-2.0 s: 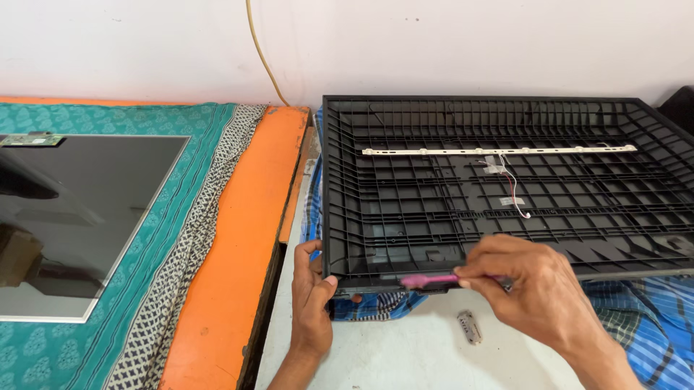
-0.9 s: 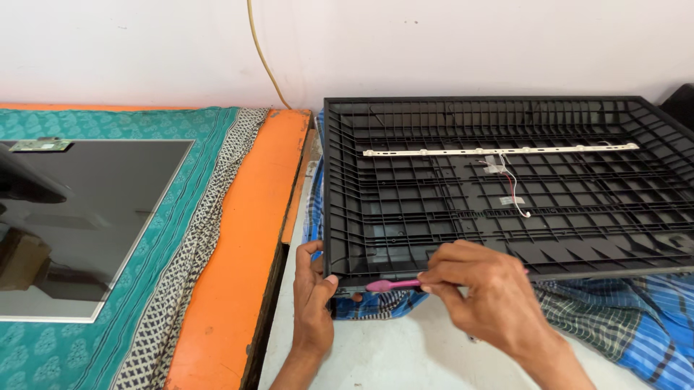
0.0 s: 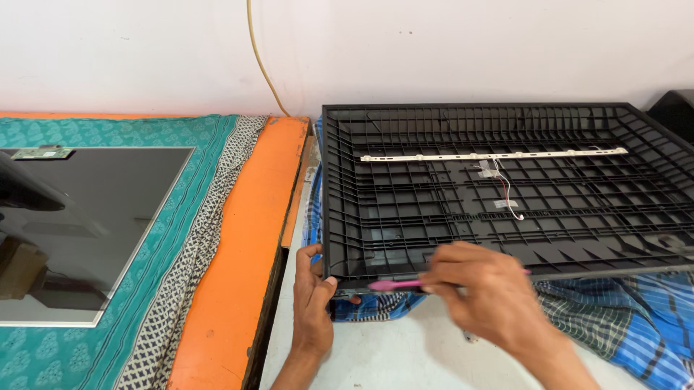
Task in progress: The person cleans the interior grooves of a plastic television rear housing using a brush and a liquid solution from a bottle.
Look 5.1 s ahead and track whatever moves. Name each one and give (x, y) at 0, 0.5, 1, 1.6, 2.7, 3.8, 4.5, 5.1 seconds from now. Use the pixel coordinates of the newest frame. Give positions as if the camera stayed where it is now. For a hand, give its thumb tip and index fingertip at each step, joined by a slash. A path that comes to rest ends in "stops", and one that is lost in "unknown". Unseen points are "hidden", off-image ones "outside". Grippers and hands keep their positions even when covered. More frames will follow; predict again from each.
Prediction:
pink toothbrush: (427, 282) (450, 284) (445, 286) (412, 287) (452, 291) (409, 295) (439, 281) (434, 299)
right hand: (432, 283)/(427, 280) (449, 284)/(448, 277) (448, 286)/(442, 278) (415, 289)/(415, 289) (457, 292)/(448, 284) (412, 298)/(408, 297) (437, 287)/(429, 274) (423, 296)/(422, 290)

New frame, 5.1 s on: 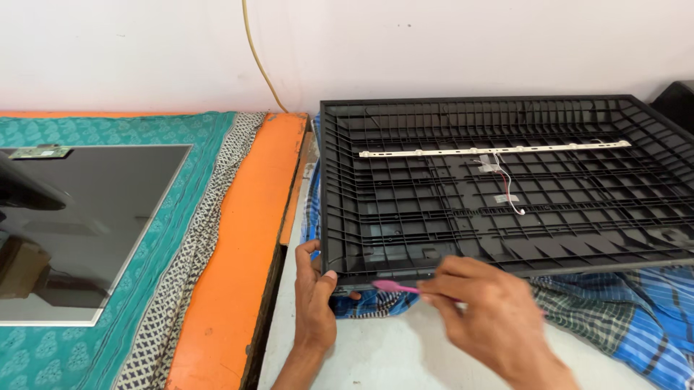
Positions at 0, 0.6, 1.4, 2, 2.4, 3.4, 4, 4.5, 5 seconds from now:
pink toothbrush: (432, 294) (430, 285) (428, 292) (417, 288) (417, 293) (413, 295) (420, 297) (413, 295) (446, 289)
left hand: (332, 277)/(328, 246) (332, 278)/(327, 246) (332, 277)/(328, 246) (331, 277)/(327, 246) (331, 277)/(326, 245) (330, 278)/(326, 247) (330, 276)/(326, 246) (332, 277)/(327, 245) (331, 267)/(311, 236)
right hand: (421, 291)/(420, 285) (418, 285)/(415, 275) (418, 289)/(414, 280) (410, 286)/(409, 283) (415, 294)/(413, 288) (407, 293)/(405, 286) (422, 292)/(418, 286) (415, 296)/(409, 290) (449, 293)/(444, 281)

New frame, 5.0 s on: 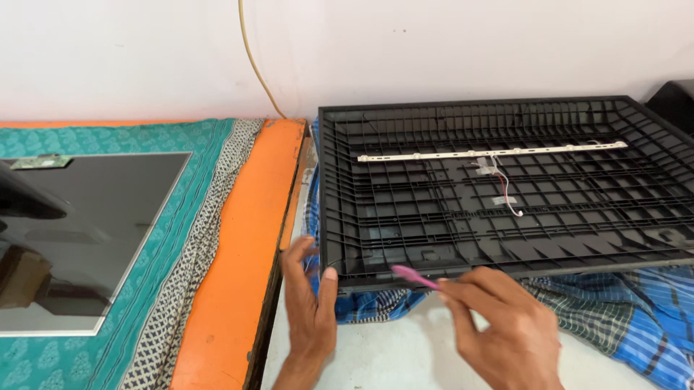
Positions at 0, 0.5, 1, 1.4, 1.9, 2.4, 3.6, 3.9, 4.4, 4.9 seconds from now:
pink toothbrush: (447, 290) (484, 343) (476, 347) (543, 307) (560, 297) (569, 291) (547, 273) (584, 268) (588, 274) (559, 278)
left hand: (332, 269)/(311, 239) (361, 302)/(380, 286) (380, 307)/(376, 292) (422, 305)/(419, 274) (455, 293)/(447, 272) stops
right hand: (450, 295)/(445, 283) (488, 345)/(490, 334) (481, 351)/(483, 340) (545, 314)/(540, 295) (546, 298)/(542, 282) (553, 291)/(543, 277) (548, 282)/(537, 272) (578, 277)/(564, 262) (581, 279)/(565, 264) (543, 283)/(532, 269)

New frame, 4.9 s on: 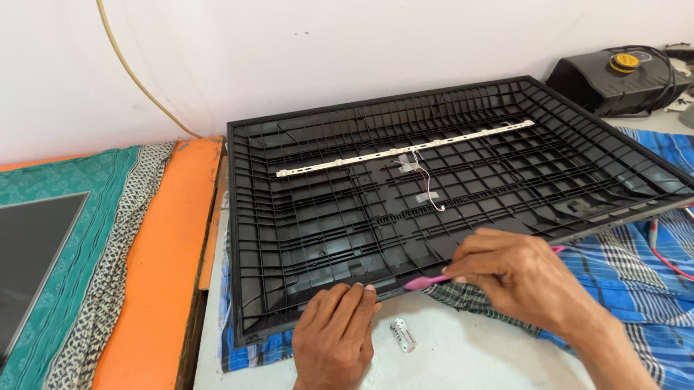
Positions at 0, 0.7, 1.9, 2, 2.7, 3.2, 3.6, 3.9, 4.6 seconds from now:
pink toothbrush: (466, 271) (475, 272) (528, 291) (530, 298) (577, 296) (515, 296) stops
left hand: (374, 303)/(368, 285) (374, 305)/(367, 286) (373, 303)/(365, 287) (372, 302)/(364, 287) (373, 304)/(364, 288) (402, 286)/(378, 288) (421, 283)/(419, 282) (421, 285)/(427, 278) (420, 284)/(417, 276)
right hand: (453, 279)/(443, 266) (470, 276)/(461, 268) (517, 301)/(500, 271) (531, 295)/(506, 263) (558, 299)/(534, 262) (520, 309)/(497, 274) (515, 308)/(504, 273) (509, 305)/(502, 272) (508, 305)/(503, 272)

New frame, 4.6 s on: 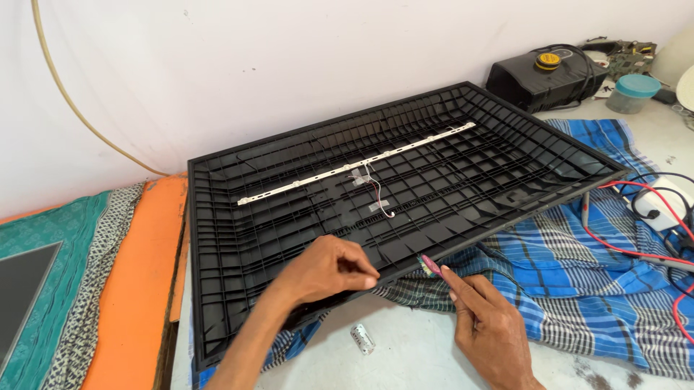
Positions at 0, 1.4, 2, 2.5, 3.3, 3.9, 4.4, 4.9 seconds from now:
pink toothbrush: (459, 290) (461, 290) (461, 289) (456, 299) outside outside outside outside
clear plastic bottle of orange solution: hidden hidden hidden hidden outside outside outside (523, 342)
black bottle cap: hidden hidden hidden hidden outside outside outside (579, 339)
left hand: (372, 288)/(371, 282) (378, 277)/(370, 284) (380, 281)/(365, 288) (399, 304)/(370, 284) (450, 284)/(448, 275) unknown
right hand: (454, 296)/(445, 267) (454, 297)/(446, 268) (454, 296)/(445, 268) (449, 300)/(443, 274) outside outside outside (609, 337)/(597, 314)

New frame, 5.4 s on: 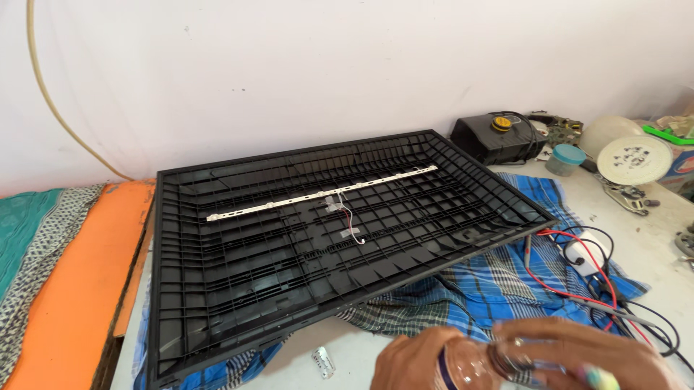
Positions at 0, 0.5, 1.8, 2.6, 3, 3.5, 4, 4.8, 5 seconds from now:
pink toothbrush: (602, 379) (566, 350) (576, 346) (519, 372) (514, 376) (569, 356) (577, 341) (558, 306) (553, 317)
clear plastic bottle of orange solution: (458, 368) (443, 361) (428, 341) (421, 353) (419, 353) (431, 355) (447, 354) (448, 349) (448, 349)
black bottle cap: (505, 359) (495, 342) (512, 351) (512, 351) (512, 351) (512, 351) (512, 351) (512, 351) hidden
left hand: (473, 361)/(452, 336) (453, 369)/(435, 321) (411, 366)/(426, 311) (409, 360)/(445, 328) (412, 361)/(444, 329) (419, 376)/(443, 322) (466, 389)/(445, 314) outside/(540, 385) (536, 374)/(531, 360)
right hand: (534, 371)/(516, 323) (518, 360)/(507, 323) (583, 365)/(571, 336) outside/(526, 371) outside/(519, 377) (616, 383)/(574, 344) (587, 347)/(572, 334) (568, 317)/(556, 316) (566, 326)/(559, 316)

